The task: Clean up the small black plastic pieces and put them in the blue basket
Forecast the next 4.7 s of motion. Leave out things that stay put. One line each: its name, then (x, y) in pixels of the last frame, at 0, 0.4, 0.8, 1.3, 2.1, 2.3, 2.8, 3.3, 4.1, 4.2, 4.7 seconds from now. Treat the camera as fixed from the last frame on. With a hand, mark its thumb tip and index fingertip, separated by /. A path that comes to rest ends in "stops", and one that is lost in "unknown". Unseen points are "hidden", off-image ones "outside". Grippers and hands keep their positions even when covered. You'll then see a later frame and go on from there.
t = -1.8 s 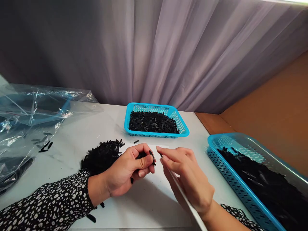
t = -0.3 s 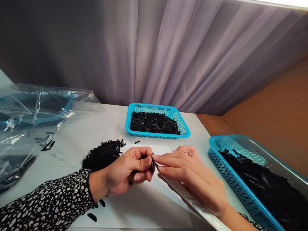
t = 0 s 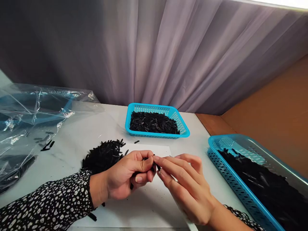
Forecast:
craft knife with white wrapped handle: (185, 214) (208, 189) (199, 192) (190, 194) (188, 194) (174, 196) (206, 185) (179, 191) (204, 181) (195, 182) (176, 189)
handful of small black plastic pieces: (142, 160) (142, 157) (140, 154) (140, 152) (140, 154) (140, 156) (140, 154) (143, 157) (142, 157) (142, 156) (138, 151)
small black plastic piece: (155, 164) (153, 159) (152, 155) (150, 153) (152, 155) (153, 156) (152, 154) (155, 160) (157, 155) (158, 155) hidden
left hand: (159, 158)/(151, 165) (160, 156)/(150, 164) (158, 152)/(148, 158) (156, 151)/(148, 157) (157, 153)/(148, 159) (159, 154)/(150, 160) (159, 152)/(149, 159) (162, 157)/(155, 165) (160, 153)/(152, 162) (161, 154)/(154, 164) (155, 146)/(146, 151)
right hand: (169, 176)/(159, 179) (172, 156)/(173, 159) (165, 165)/(165, 164) (164, 160)/(159, 163) (161, 168)/(159, 172) (166, 170)/(155, 169) (172, 152)/(170, 153) (153, 158)/(155, 163) (161, 145)/(160, 162) (158, 149)/(158, 161) (151, 155)/(148, 154)

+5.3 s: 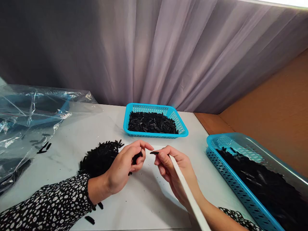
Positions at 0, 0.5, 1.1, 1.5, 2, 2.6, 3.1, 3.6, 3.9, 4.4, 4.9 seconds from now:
craft knife with white wrapped handle: (187, 191) (193, 189) (161, 189) (168, 191) (197, 190) (196, 189) (210, 183) (199, 186) (200, 185) (204, 183) (189, 176)
handful of small black plastic pieces: (137, 157) (135, 150) (138, 155) (133, 148) (138, 150) (138, 154) (138, 155) (134, 150) (138, 148) (138, 152) (138, 153)
left hand: (144, 147)/(150, 152) (148, 142)/(142, 152) (147, 145)/(148, 145) (143, 139)/(142, 151) (149, 148)/(147, 147) (154, 153)/(155, 150) (157, 154)/(148, 156) (144, 140)/(144, 154) (146, 149)/(147, 147) (153, 147)/(153, 150) (151, 153)/(149, 149)
right hand: (158, 150)/(157, 162) (159, 148)/(159, 163) (145, 160)/(144, 156) (152, 159)/(150, 158) (162, 147)/(164, 161) (159, 148)/(162, 162) (163, 146)/(160, 159) (157, 150)/(154, 152) (159, 148)/(162, 161) (160, 147)/(165, 161) (157, 147)/(154, 152)

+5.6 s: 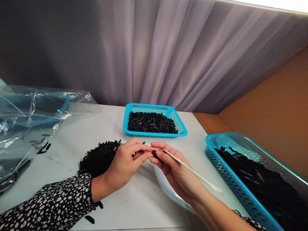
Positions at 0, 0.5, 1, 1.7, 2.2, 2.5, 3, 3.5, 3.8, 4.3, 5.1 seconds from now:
craft knife with white wrapped handle: (190, 169) (192, 173) (193, 168) (210, 182) (185, 191) (185, 191) (175, 194) (197, 187) (178, 191) (173, 168) (177, 184)
small black plastic piece: hidden (157, 158) (153, 154) (152, 152) (153, 154) (153, 155) (154, 157) (154, 155) (154, 154) hidden hidden
left hand: (151, 152)/(156, 150) (149, 157)/(156, 154) (151, 153)/(152, 152) (150, 152)/(151, 152) (150, 153)/(151, 154) (151, 155)/(153, 155) (152, 157)/(152, 158) (152, 157)/(153, 155) (151, 155)/(153, 154) (143, 145)/(151, 145) (148, 149)/(147, 148)
right hand: (157, 150)/(153, 144) (156, 151)/(153, 148) (159, 145)/(157, 146) (171, 141)/(160, 132) (163, 168)/(160, 168) (163, 168)/(158, 169) (164, 170)/(156, 173) (177, 149)/(167, 149) (155, 150)/(152, 159) (157, 135)/(157, 142) (150, 151)/(148, 153)

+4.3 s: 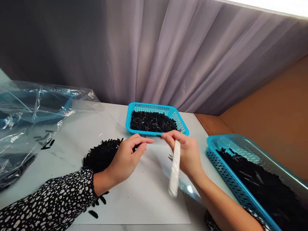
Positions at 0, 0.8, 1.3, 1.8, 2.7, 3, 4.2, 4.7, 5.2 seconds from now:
craft knife with white wrapped handle: (175, 166) (179, 181) (192, 183) (193, 178) (193, 181) (194, 181) (165, 182) (174, 177) (172, 178)
left hand: (147, 143)/(154, 143) (151, 147)/(150, 146) (147, 138)/(145, 148) (149, 142)/(149, 142) (146, 141)/(151, 146) (152, 147)/(153, 149) (152, 157)/(154, 162) (151, 148)/(150, 152) (150, 146)/(146, 154)
right hand: (160, 133)/(159, 140) (153, 149)/(151, 151) (159, 146)/(156, 146) (161, 144)/(161, 143) (158, 146)/(160, 159) (159, 146)/(161, 160) (166, 158)/(161, 168) (162, 151)/(158, 143) (158, 150)/(155, 144)

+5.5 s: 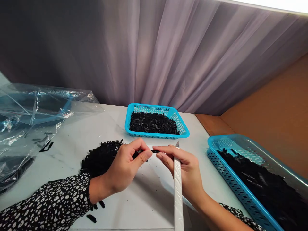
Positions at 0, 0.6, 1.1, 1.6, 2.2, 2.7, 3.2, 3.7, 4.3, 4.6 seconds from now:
craft knife with white wrapped handle: (178, 187) (184, 186) (186, 188) (200, 189) (187, 186) (201, 188) (203, 186) (220, 177) (207, 179) (212, 173)
small black plastic piece: (145, 160) (145, 160) (145, 160) (145, 160) (145, 160) (145, 160) (145, 160) (150, 152) (154, 151) (156, 151)
left hand: (152, 150)/(146, 159) (149, 146)/(149, 150) (152, 151)/(151, 152) (156, 153)/(150, 160) (148, 148)/(148, 147) (148, 151)/(149, 149) (139, 158)/(140, 160) (145, 149)/(144, 154) (150, 150)/(147, 157) (152, 148)/(147, 155)
right hand: (156, 153)/(152, 150) (158, 149)/(154, 149) (158, 151)/(153, 149) (160, 154)/(154, 154) (155, 151)/(155, 153) (157, 150)/(158, 162) (158, 148)/(153, 146) (169, 141)/(165, 150) (158, 148)/(161, 160) (160, 147)/(162, 159)

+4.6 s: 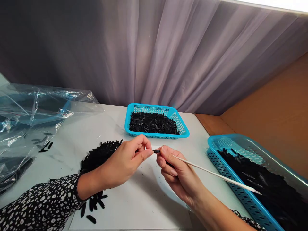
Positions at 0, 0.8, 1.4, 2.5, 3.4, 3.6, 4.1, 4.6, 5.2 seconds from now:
craft knife with white wrapped handle: (213, 173) (207, 187) (203, 184) (208, 183) (213, 188) (221, 181) (206, 188) (199, 186) (213, 179)
left hand: (152, 148)/(147, 155) (140, 152)/(146, 144) (148, 151)/(153, 142) (150, 153)/(149, 152) (148, 139)/(152, 140) (149, 143)/(153, 139) (152, 147)/(154, 143) (151, 143)/(151, 139) (148, 147)/(150, 143)
right hand: (160, 147)/(162, 159) (159, 149)/(155, 148) (158, 146)/(156, 156) (157, 147)/(158, 160) (160, 148)/(157, 148) (164, 146)/(164, 153) (156, 150)/(158, 161) (159, 149)/(155, 147) (162, 144)/(158, 155)

